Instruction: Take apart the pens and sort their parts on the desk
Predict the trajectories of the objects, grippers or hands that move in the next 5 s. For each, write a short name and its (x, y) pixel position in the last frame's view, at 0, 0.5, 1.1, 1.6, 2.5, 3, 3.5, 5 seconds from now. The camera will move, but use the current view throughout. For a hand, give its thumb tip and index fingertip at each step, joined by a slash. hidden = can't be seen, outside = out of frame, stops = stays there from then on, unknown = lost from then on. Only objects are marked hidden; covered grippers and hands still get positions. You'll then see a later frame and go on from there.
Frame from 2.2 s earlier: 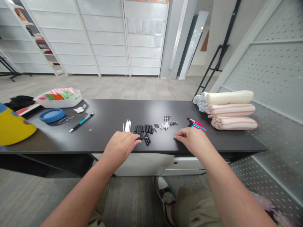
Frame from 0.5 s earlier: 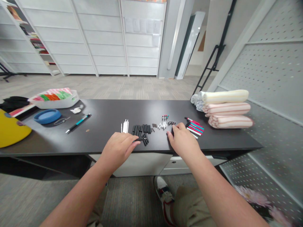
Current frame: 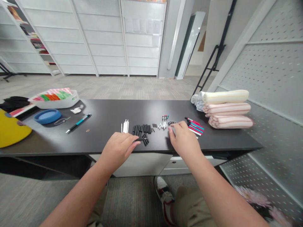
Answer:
left hand: (138, 143)/(138, 140) (143, 148)/(143, 143) (144, 146)/(143, 149) (145, 147)/(142, 150) (144, 146)/(138, 149) (145, 146)/(136, 149) (142, 147)/(145, 142) (144, 149)/(138, 153)
right hand: (170, 129)/(171, 129) (148, 144)/(146, 146) (147, 145)/(148, 148) (148, 146)/(148, 149) (149, 146)/(147, 146) (149, 145)/(146, 145) (148, 145)/(147, 145) (151, 142)/(150, 146)

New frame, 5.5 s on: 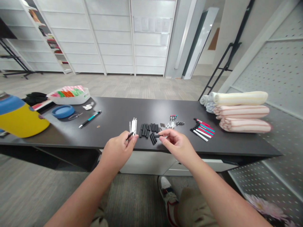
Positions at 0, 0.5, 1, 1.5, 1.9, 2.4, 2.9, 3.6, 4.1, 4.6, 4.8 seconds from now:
teal pen barrel: (128, 138) (129, 143) (124, 142) (117, 140) (110, 133) (112, 133) (113, 134) (108, 137) stops
black pen grip: (158, 136) (153, 140) (139, 142) (148, 139) (139, 130) (133, 133) (141, 128) hidden hidden hidden hidden
black pen tip section: (131, 134) (132, 138) (127, 136) (120, 134) (111, 128) (113, 129) (114, 130) (108, 130) stops
left hand: (135, 137)/(130, 143) (139, 138)/(138, 144) (135, 137)/(135, 142) (127, 134)/(129, 139) (117, 128)/(122, 132) (117, 129)/(124, 132) (119, 129)/(124, 132) (117, 131)/(119, 135) stops
right hand: (160, 139)/(159, 136) (149, 141)/(150, 141) (138, 146)/(138, 141) (138, 143)/(138, 141) (135, 132)/(135, 125) (132, 135)/(131, 129) (139, 130)/(138, 127) (130, 139)/(125, 139) (128, 140)/(126, 141) (126, 142)/(125, 140) (125, 143)/(126, 139)

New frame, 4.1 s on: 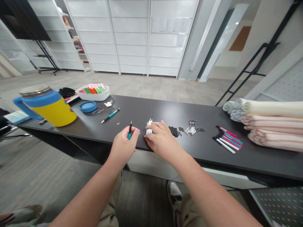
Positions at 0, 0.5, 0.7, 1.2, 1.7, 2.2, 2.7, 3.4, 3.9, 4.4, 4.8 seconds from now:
teal pen barrel: (129, 136) (129, 136) (128, 135) (127, 135) (139, 132) (137, 132) (140, 126) (146, 129) (148, 129) (166, 152) (165, 150)
black pen tip section: (130, 128) (129, 128) (129, 128) (129, 128) (141, 130) (140, 130) (142, 124) (149, 128) (151, 128) (171, 154) (178, 153)
white ink refill: hidden (145, 129) (145, 131) (140, 132) (144, 136) (141, 135) hidden hidden hidden hidden hidden
left hand: (139, 130)/(139, 133) (139, 129)/(138, 133) (138, 130)/(138, 133) (136, 131)/(136, 132) (136, 133)/(141, 131) (136, 134)/(136, 134) (141, 128)/(138, 131) (148, 129)/(151, 129) (149, 132)/(151, 130) (164, 152)/(166, 149) (164, 151)/(167, 147)
right hand: (148, 140)/(145, 140) (145, 142)/(145, 139) (144, 142)/(145, 139) (144, 140)/(145, 139) (150, 138)/(146, 137) (153, 135)/(150, 135) (155, 136)/(152, 136) (158, 139)/(154, 139) (166, 139)/(161, 135) (170, 151)/(169, 151) (169, 153)/(167, 151)

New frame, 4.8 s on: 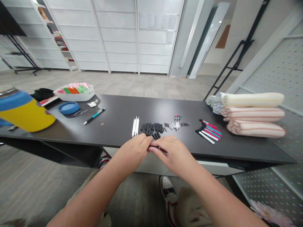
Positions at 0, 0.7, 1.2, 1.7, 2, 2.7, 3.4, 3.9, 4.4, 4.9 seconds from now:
black pen tip section: (160, 149) (154, 145) (154, 143) (153, 144) (153, 144) (154, 144) (153, 145) (154, 144) (155, 142) (165, 136)
left hand: (148, 148)/(151, 144) (148, 149)/(141, 149) (148, 149)/(141, 149) (147, 149)/(141, 147) (148, 150)/(142, 148) (148, 150)/(142, 148) (148, 149)/(142, 148) (148, 149)/(143, 148) (146, 147)/(148, 141) (142, 143)/(142, 146)
right hand: (150, 150)/(149, 148) (152, 145)/(150, 148) (153, 147)/(151, 143) (153, 145)/(152, 145) (153, 146)/(152, 144) (153, 146)/(151, 145) (154, 145)/(151, 147) (154, 145)/(152, 145) (156, 143)/(153, 142) (162, 138)/(159, 137)

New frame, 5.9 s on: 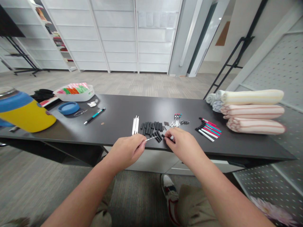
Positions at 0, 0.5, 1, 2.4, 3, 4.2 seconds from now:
white ink refill: (151, 139) (156, 144) (158, 145) (151, 139) (153, 141) (154, 141)
left hand: (143, 143)/(144, 144) (149, 149)/(152, 146) (150, 149)/(154, 146) (143, 144)/(144, 146) (144, 145)/(145, 146) (146, 146)/(147, 147)
right hand: (168, 138)/(167, 139) (165, 138)/(163, 135) (163, 136)/(161, 137) (173, 131)/(172, 132) (175, 134)/(174, 133) (169, 129)/(168, 131)

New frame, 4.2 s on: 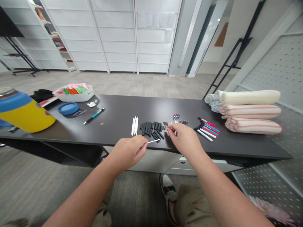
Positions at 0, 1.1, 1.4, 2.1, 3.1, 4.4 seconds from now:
teal pen barrel: hidden (137, 134) (132, 133) (124, 127) (138, 133) (161, 133)
white ink refill: (153, 141) (144, 129) (137, 128) (130, 124) hidden (154, 141)
left hand: (145, 146)/(146, 146) (144, 133)/(146, 137) (142, 130)/(141, 138) (130, 126)/(126, 132) (136, 123)/(137, 126) (154, 136)/(160, 136)
right hand: (168, 129)/(167, 130) (153, 137)/(152, 140) (144, 140)/(143, 137) (145, 141)/(145, 134) (146, 144)/(144, 142) (168, 127)/(166, 127)

